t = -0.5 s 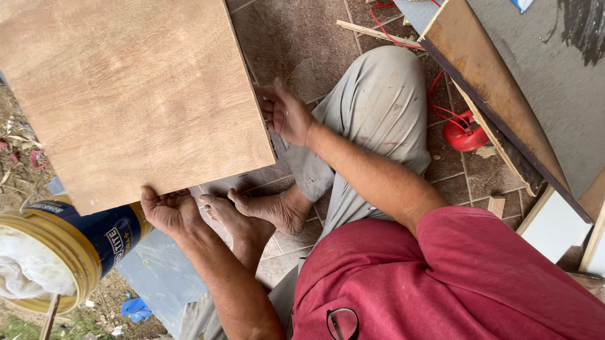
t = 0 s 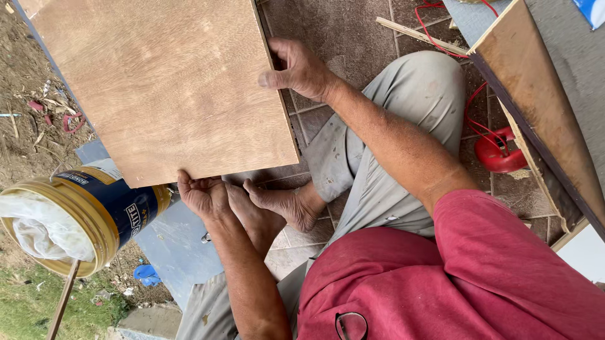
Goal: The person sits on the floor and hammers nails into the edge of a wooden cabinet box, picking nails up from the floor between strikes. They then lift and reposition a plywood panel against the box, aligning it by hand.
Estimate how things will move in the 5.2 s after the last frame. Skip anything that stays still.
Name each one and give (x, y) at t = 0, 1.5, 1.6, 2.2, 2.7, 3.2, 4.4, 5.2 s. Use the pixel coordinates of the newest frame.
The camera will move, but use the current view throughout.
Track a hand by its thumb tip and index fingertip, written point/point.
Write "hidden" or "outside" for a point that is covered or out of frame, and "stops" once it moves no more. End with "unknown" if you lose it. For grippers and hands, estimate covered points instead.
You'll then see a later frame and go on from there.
large plywood cabinet panel: (165, 80) (186, 85) (186, 87) (207, 98) (205, 103) (205, 78) (242, 70) (288, 51)
left hand: (178, 173)/(187, 161) (290, 183)/(284, 169) (290, 185)/(283, 171) (294, 181)/(290, 169) (287, 193)/(282, 180) (272, 185)/(266, 167) (213, 128)/(226, 125) (209, 110)/(218, 108)
right hand: (259, 84)/(248, 55) (278, 9)/outside (280, 6)/outside (290, 13)/outside (291, 16)/outside (318, 9)/outside (287, 57)/(279, 48) (549, 219)/outside

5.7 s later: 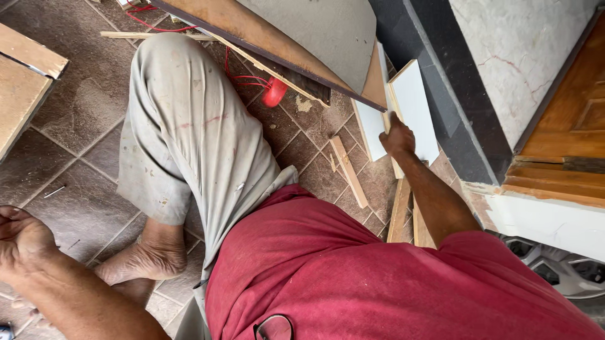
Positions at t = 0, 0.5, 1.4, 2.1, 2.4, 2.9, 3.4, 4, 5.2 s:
large plywood cabinet panel: (19, 94) (19, 94) outside outside outside outside outside outside outside
white laminated board: (389, 113) (460, 113) (96, 111) (61, 138) (34, 140) (41, 139) (26, 150) (13, 156) outside
right hand: (377, 133)/(394, 108) (491, 105)/(489, 88) (150, 72)/(114, 75) (98, 124)/(64, 124) (78, 118)/(33, 113) (85, 73)/(72, 44) (7, 11)/outside outside (5, 34)/outside

